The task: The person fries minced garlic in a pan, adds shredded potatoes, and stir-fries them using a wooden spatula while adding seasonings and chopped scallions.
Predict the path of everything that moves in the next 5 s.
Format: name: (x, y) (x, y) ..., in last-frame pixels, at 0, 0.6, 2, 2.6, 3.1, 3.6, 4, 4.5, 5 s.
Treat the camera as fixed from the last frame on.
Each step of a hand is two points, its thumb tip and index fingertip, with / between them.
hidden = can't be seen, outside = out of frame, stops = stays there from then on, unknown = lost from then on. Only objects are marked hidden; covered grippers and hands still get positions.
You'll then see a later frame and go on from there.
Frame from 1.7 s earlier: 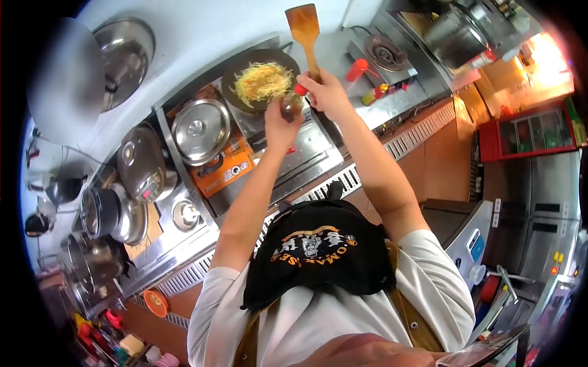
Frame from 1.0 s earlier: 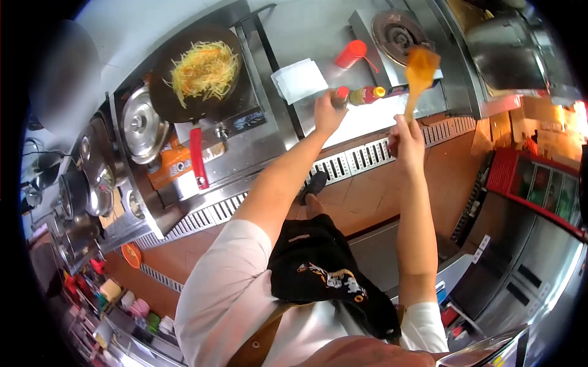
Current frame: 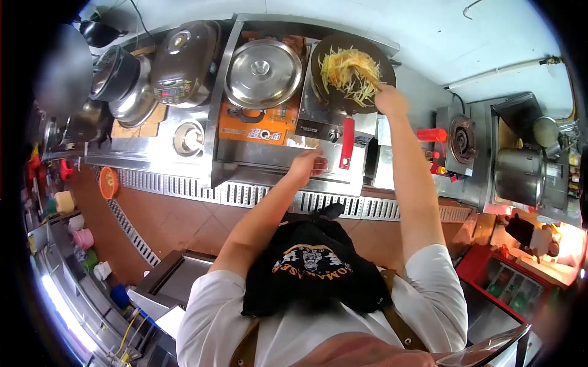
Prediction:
dark frying pan with red handle: (353, 73) (353, 73) (354, 83) (354, 82) (361, 79) (358, 102) (363, 99) (353, 83) (353, 82)
wooden spatula: (369, 78) (377, 94) (374, 117) (369, 95) (395, 108) (427, 122) (424, 137) (364, 93) (371, 89)
shredded potatoes: (349, 73) (347, 70) (356, 86) (354, 82) (363, 87) (364, 87) (367, 88) (344, 91) (345, 85)
left hand: (316, 150)/(323, 153) (342, 135)/(348, 145) (352, 144)/(351, 152) (352, 142)/(351, 152) (358, 147)/(353, 156) (354, 180)/(347, 190) (367, 182)/(360, 188) (351, 147)/(347, 150) (346, 143)/(343, 149)
right hand: (382, 93)/(378, 88) (395, 116)/(394, 107) (397, 134)/(391, 127) (379, 117)/(380, 116) (411, 117)/(409, 109) (439, 165)/(440, 152) (437, 174)/(436, 163) (374, 113)/(372, 112) (380, 99)/(377, 96)

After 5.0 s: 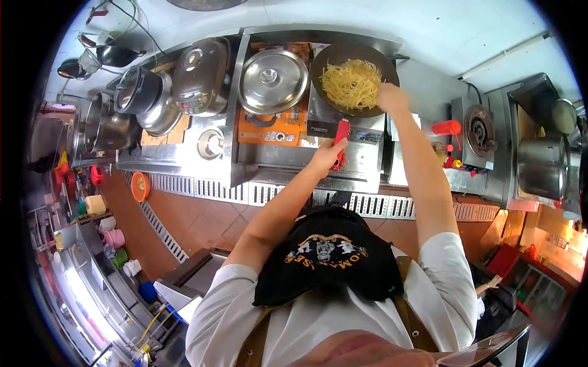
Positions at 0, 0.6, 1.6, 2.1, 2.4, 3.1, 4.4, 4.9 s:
dark frying pan with red handle: (354, 81) (351, 92) (360, 82) (357, 82) (354, 79) (354, 78) (352, 94) (357, 82)
wooden spatula: (371, 85) (371, 105) (415, 100) (378, 101) (372, 94) (385, 88) (389, 95) (409, 94)
shredded potatoes: (351, 84) (350, 92) (357, 87) (352, 88) (351, 86) (352, 84) (349, 105) (354, 87)
left hand: (346, 139)/(345, 146) (342, 160)/(340, 164) (360, 138)/(357, 146) (352, 144)/(349, 147) (347, 140)/(344, 146) (345, 140)/(344, 146) (341, 158)/(337, 164) (359, 138)/(356, 145)
right hand: (381, 94)/(378, 92) (386, 116)/(384, 115) (434, 143)/(431, 133) (388, 108)/(386, 106) (390, 108)/(385, 101) (395, 108)/(393, 105) (415, 130)/(411, 120) (428, 132)/(424, 121)

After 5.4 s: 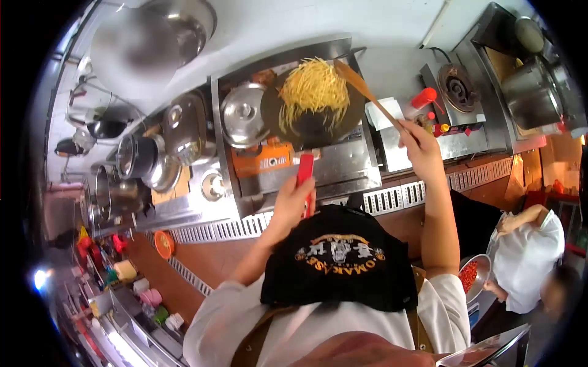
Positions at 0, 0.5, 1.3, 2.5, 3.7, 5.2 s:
dark frying pan with red handle: (312, 106) (319, 90) (325, 86) (318, 84) stops
wooden spatula: (366, 93) (337, 121) (367, 214) hidden (290, 124) (323, 93)
shredded potatoes: (314, 89) (320, 97) (326, 93) (321, 91) (321, 91) (316, 88)
chopped green scallions: hidden hidden (460, 360) (465, 345) (300, 101) (287, 86)
left hand: (314, 178)/(316, 184) (320, 150)/(318, 155) (353, 200)/(359, 203) (269, 232)/(264, 227) (301, 148)/(307, 151) (307, 146)/(311, 151)
right hand: (403, 132)/(399, 122) (349, 145)/(349, 134) (350, 223)/(352, 213) (462, 346)/(463, 345) (303, 168)/(305, 162) (331, 102)/(331, 103)

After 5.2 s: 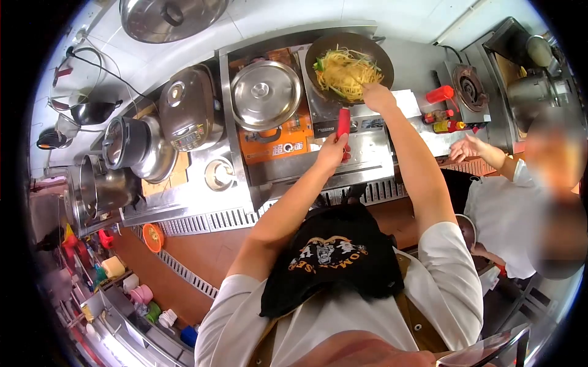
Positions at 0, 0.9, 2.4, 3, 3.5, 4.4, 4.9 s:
dark frying pan with red handle: (349, 68) (348, 78) (411, 179) (414, 185) (415, 187) (404, 162) (361, 101)
wooden spatula: (355, 79) (376, 108) (350, 49) stops
shredded potatoes: (347, 73) (344, 86) (410, 190) (411, 194) (410, 196) (399, 171) (359, 111)
chopped green scallions: (322, 67) (337, 74) (415, 186) (413, 189) (415, 185) (397, 156) (351, 92)
left hand: (346, 134)/(347, 139) (347, 147)/(343, 149) (384, 258)/(381, 257) (385, 261)/(382, 260) (386, 261)/(381, 259) (377, 240)/(373, 237) (354, 191)/(351, 190)
right hand: (370, 90)/(367, 90) (390, 144)/(385, 146) (400, 275)/(396, 276) (411, 271)/(406, 271) (403, 267)/(399, 270) (396, 250)/(392, 252) (451, 167)/(447, 172)

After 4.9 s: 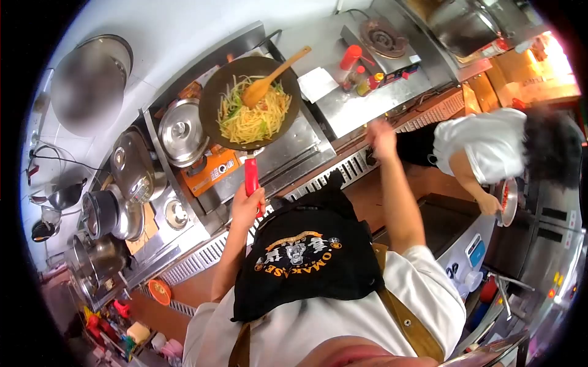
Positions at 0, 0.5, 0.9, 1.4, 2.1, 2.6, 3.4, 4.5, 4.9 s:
dark frying pan with red handle: (250, 103) (235, 86) (238, 76) (237, 79) stops
wooden spatula: (272, 77) (272, 77) (272, 77) (272, 77) (272, 77) (272, 77) (272, 77) (222, 62) (225, 71)
red squeeze bottle: (350, 58) (354, 57) (354, 55) (354, 56) (312, 30) (244, 30) (338, 38) (344, 53) (344, 53)
shredded potatoes: (253, 112) (243, 93) (246, 82) (242, 84) (240, 85) stops
chopped green scallions: (239, 99) (223, 91) (228, 83) (223, 85) (220, 89) stops
left hand: (261, 190)/(260, 189) (285, 136)/(284, 137) (288, 111)/(288, 113) (282, 115)/(283, 120) (299, 199)/(303, 201) (283, 241)/(287, 241) (289, 227)/(292, 230) (272, 186)/(279, 187) (267, 123)/(279, 121)
right hand: (373, 124)/(371, 130) (365, 62)/(358, 51) (360, 60)/(362, 50) (354, 64)/(353, 60) (310, 35)/(296, 25) (246, 34)/(244, 31) (334, 40)/(336, 31) (251, 30)/(244, 34) (247, 63)/(249, 63)

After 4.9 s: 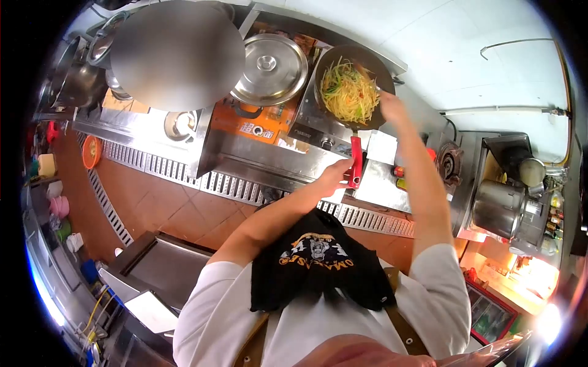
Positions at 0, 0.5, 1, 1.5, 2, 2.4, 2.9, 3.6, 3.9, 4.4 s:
dark frying pan with red handle: (355, 87) (359, 91) (356, 90) (358, 90) (358, 89) (359, 89) (356, 111) (353, 107) (354, 108) (357, 94)
wooden spatula: (375, 91) (391, 137) (355, 103) (381, 100) (380, 116) (367, 126) (395, 121) (418, 133) (419, 134) (389, 125)
shredded potatoes: (350, 92) (360, 103) (353, 85) (351, 91) (355, 93) (359, 94) (352, 124) (365, 105) (367, 101) (352, 106)
chopped green scallions: (338, 73) (345, 93) (330, 91) (345, 107) (367, 97) (370, 79) hidden hidden hidden (370, 117)
left hand: (351, 159)/(356, 164) (347, 160)/(350, 164) (346, 157)/(345, 164) (330, 148)/(329, 158) (332, 147)/(332, 156) (333, 150)/(332, 157) (339, 185)/(333, 189) (343, 177)/(339, 180) (334, 186)/(332, 189) (339, 159)/(333, 163)
right hand: (381, 96)/(379, 94) (414, 146)/(406, 138) (372, 120)/(370, 116) (392, 116)/(388, 107) (390, 134)/(386, 123) (379, 137)/(376, 134) (415, 162)/(413, 151) (428, 182)/(428, 169) (430, 189)/(429, 174) (408, 172)/(407, 161)

